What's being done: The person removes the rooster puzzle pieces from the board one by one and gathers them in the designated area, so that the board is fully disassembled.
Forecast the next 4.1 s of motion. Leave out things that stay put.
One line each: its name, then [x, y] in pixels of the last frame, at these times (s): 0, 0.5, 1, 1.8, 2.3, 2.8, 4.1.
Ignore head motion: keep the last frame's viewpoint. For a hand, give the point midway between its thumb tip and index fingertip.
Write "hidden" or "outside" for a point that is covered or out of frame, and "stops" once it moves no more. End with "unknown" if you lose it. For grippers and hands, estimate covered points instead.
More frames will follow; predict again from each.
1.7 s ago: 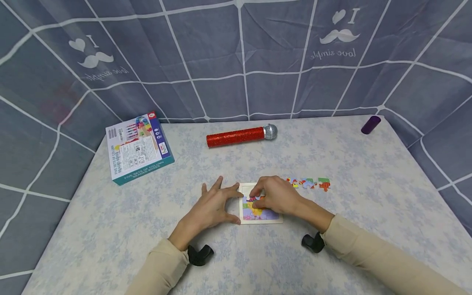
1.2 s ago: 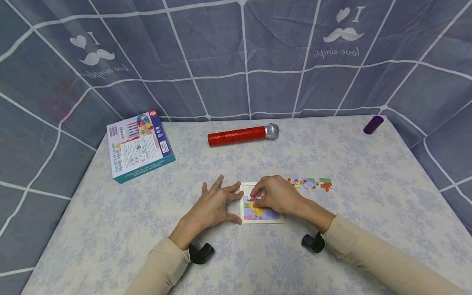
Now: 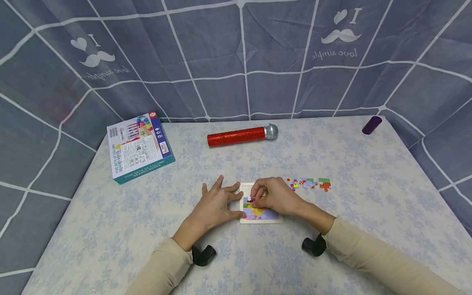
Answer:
blue and green puzzle piece with purple tail: [249, 202] [256, 197] [288, 199] [293, 199] hidden hidden hidden
right hand: [250, 202] [258, 196] [290, 197] [295, 199] [274, 196] [261, 202] [263, 202]

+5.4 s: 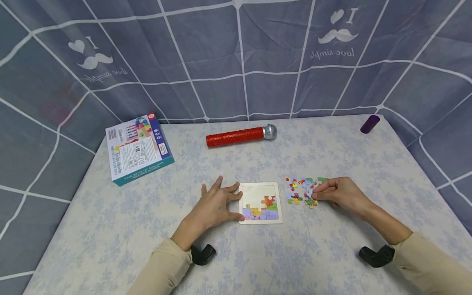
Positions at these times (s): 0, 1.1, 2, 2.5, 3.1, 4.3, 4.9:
orange rooster body puzzle piece: [269, 202] [269, 202] [269, 202] [270, 202] [291, 197] [323, 197] [323, 198]
right hand: [311, 195] [306, 194] [270, 204] [272, 205] [293, 195] [324, 196] [325, 195]

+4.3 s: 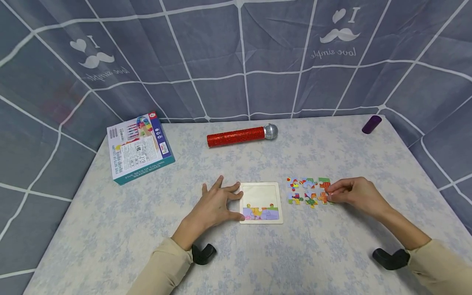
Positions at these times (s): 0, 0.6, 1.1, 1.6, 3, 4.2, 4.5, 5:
lavender and pink corner puzzle piece: [248, 213] [248, 213] [248, 213] [248, 213] [290, 215] [296, 216] stops
right hand: [326, 196] [326, 195] [279, 200] [250, 213] [293, 214] [298, 212] [281, 209] [263, 214]

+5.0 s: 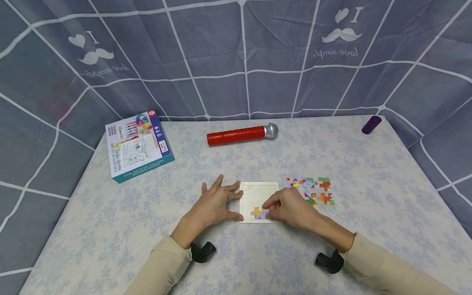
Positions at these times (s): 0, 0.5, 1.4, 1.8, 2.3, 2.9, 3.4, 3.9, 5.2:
yellow and lavender puzzle piece: [259, 213] [259, 213] [306, 213] [315, 216] stops
lavender and green corner puzzle piece: [272, 213] [272, 213] [272, 213] [272, 213] [272, 213] [272, 213] [272, 214] [273, 213] [334, 218]
right hand: [263, 214] [264, 215] [309, 209] [316, 214] [315, 215] [298, 203] [271, 208] [272, 208] [329, 209]

